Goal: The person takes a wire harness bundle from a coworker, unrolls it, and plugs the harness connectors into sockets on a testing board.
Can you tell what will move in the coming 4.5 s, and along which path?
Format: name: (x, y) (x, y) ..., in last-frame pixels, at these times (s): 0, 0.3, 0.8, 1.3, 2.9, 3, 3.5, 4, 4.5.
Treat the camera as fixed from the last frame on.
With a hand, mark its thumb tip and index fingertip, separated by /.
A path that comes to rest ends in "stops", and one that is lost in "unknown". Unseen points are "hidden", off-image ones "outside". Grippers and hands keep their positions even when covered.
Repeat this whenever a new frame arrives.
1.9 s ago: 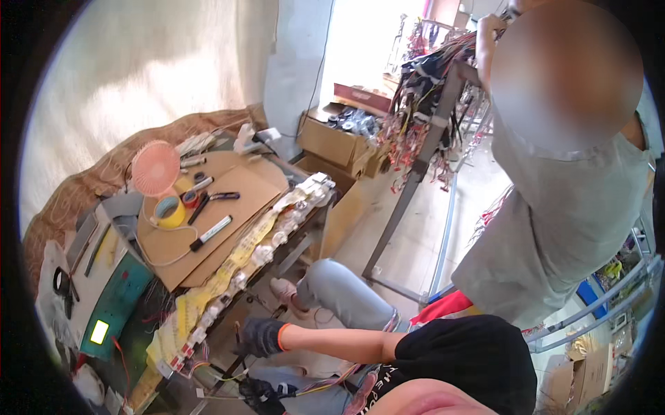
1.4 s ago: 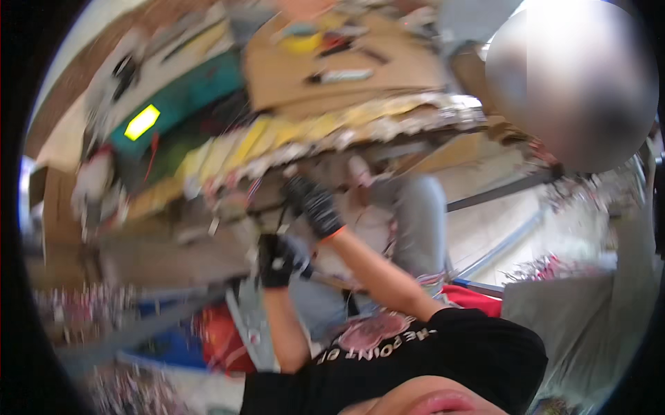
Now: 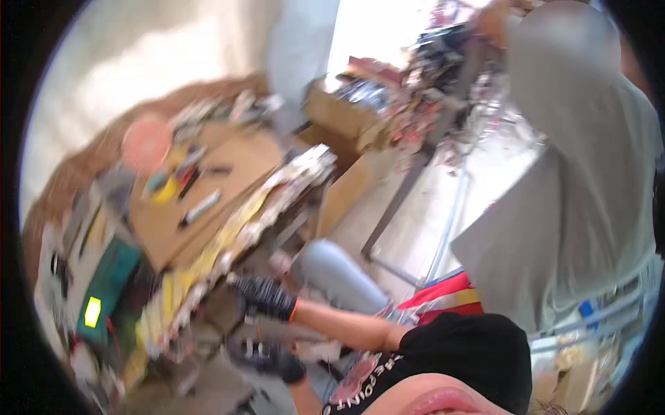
multicolored wire harness with connectors: (312, 358) (309, 345) (312, 341) (296, 327) (326, 317) (313, 309) (283, 314) (280, 317) (281, 320)
left hand: (273, 341)/(259, 334) (274, 351)/(268, 346) (298, 330)/(303, 332) (315, 338)/(316, 348) (292, 331)/(302, 328) (294, 327)/(301, 319) (375, 333)/(382, 324) (383, 301)/(391, 291) (346, 291)/(349, 281)
right hand: (238, 292)/(229, 291) (246, 311)/(233, 304) (248, 320)/(230, 308) (246, 302)/(232, 289) (295, 273)/(295, 263) (287, 258)/(283, 250) (254, 275)/(251, 266) (248, 273)/(246, 262) (338, 331)/(322, 319)

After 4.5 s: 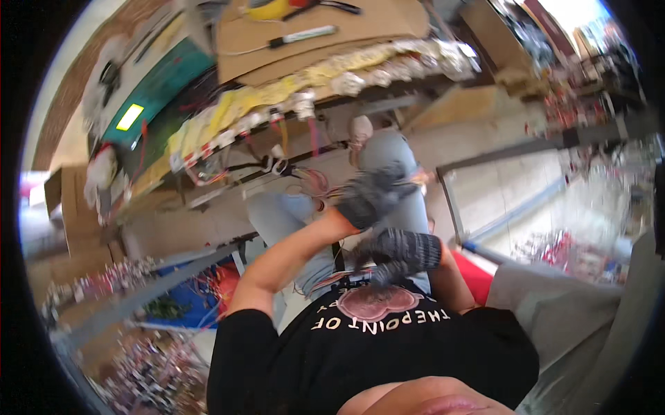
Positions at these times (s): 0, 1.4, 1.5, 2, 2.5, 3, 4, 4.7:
multicolored wire harness with connectors: (324, 189) (371, 185) (369, 179) (372, 166) (373, 145) (359, 178) (350, 165) (347, 151)
left hand: (404, 199)/(413, 190) (361, 154)/(367, 150) (356, 139)/(365, 138) (363, 115)/(368, 115) (361, 100)/(370, 109) (369, 129)/(344, 108) (416, 161)/(415, 148) (421, 162)/(420, 137)
right hand: (372, 234)/(364, 212) (420, 124)/(410, 113) (394, 115)/(391, 107) (394, 102)/(394, 92) (389, 153)/(398, 139) (449, 148)/(444, 155) (422, 149)/(430, 140) (416, 96)/(417, 91)

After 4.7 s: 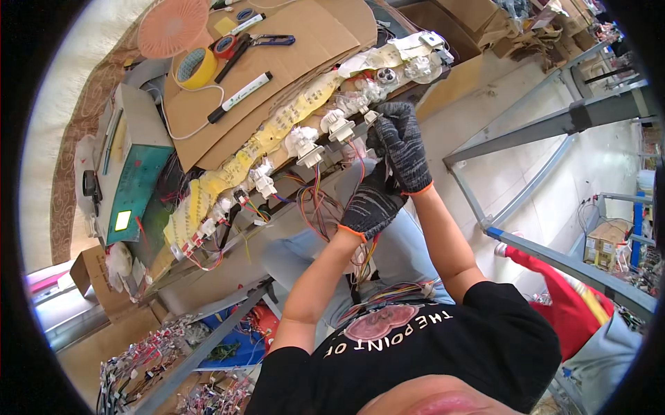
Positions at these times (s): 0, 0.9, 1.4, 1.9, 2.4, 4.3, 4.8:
multicolored wire harness with connectors: (324, 205) (368, 214) (378, 212) (383, 207) (397, 182) (370, 178) (367, 175)
left hand: (408, 189)/(402, 160) (408, 188)/(405, 171) (427, 244)/(446, 255) (464, 203)/(468, 186) (441, 193)/(446, 178) (437, 204)/(433, 180) (433, 187)/(427, 162)
right hand: (380, 119)/(381, 111) (452, 143)/(433, 130) (470, 161)/(459, 160) (483, 175)/(450, 177) (494, 114)/(483, 112) (433, 106)/(426, 99) (435, 84)/(429, 91)

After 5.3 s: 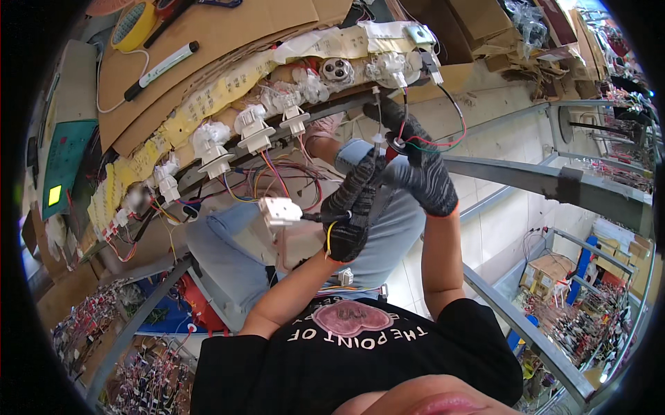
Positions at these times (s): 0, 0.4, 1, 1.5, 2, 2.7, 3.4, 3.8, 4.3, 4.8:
multicolored wire harness with connectors: (289, 185) (292, 182) (286, 181) (284, 187) (280, 193) (269, 190) (276, 195) (281, 181) (258, 192) (253, 193)
left hand: (366, 194)/(367, 161) (371, 191)/(371, 161) (376, 184)/(373, 158) (378, 199)/(378, 174) (365, 182)/(350, 158) (349, 182)/(341, 154) (372, 180)/(367, 144) (249, 238)/(255, 230) (194, 207)/(181, 194) (173, 202)/(168, 207)
right hand: (388, 155)/(387, 116) (398, 104)/(378, 100) (391, 92)/(387, 92) (389, 92)/(386, 93) (358, 154)/(357, 135) (368, 121)/(370, 96) (350, 96)/(352, 52) (378, 75)/(360, 37) (395, 68)/(375, 29) (400, 74)/(377, 29)

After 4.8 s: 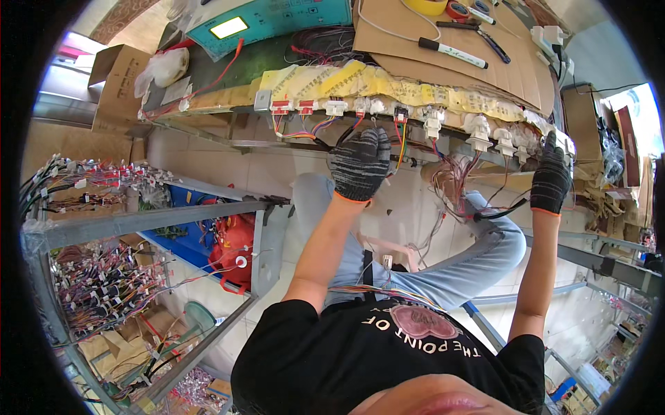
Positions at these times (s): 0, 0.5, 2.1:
left hand: (382, 139)/(377, 138) (374, 139)/(376, 129) (421, 53)/(421, 32)
right hand: (552, 162)/(552, 131) (551, 161)/(553, 132) (428, 202)/(421, 200)

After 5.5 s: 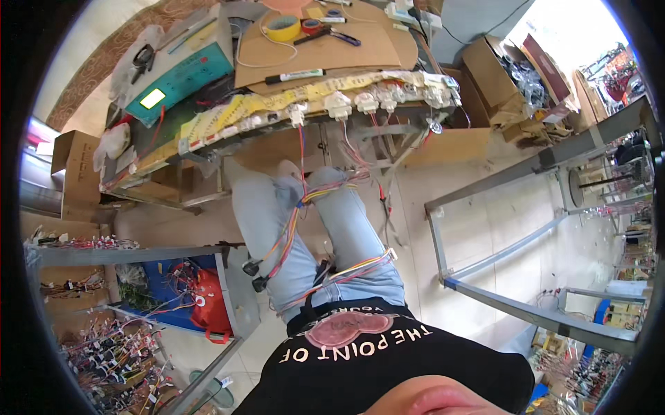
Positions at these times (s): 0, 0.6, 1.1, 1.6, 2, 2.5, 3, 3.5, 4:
multicolored wire harness with connectors: (327, 188) (327, 188) (327, 188) (327, 188) (327, 188) (376, 248) (378, 267) (387, 248) (315, 222)
left hand: (290, 184)/(269, 188) (292, 179)/(277, 187) (290, 180)/(275, 182) (284, 300)/(276, 292) (243, 290)/(235, 280) (360, 276)/(356, 262) (355, 286)/(351, 276) (311, 273)/(305, 267) (247, 234)/(248, 224)
right hand: (376, 231)/(358, 228) (345, 175)/(329, 173) (408, 305)/(404, 301) (410, 336)/(402, 331) (442, 258)/(449, 242) (380, 139)/(383, 131) (474, 122)/(480, 120) (436, 108)/(450, 100) (420, 153)/(415, 141)

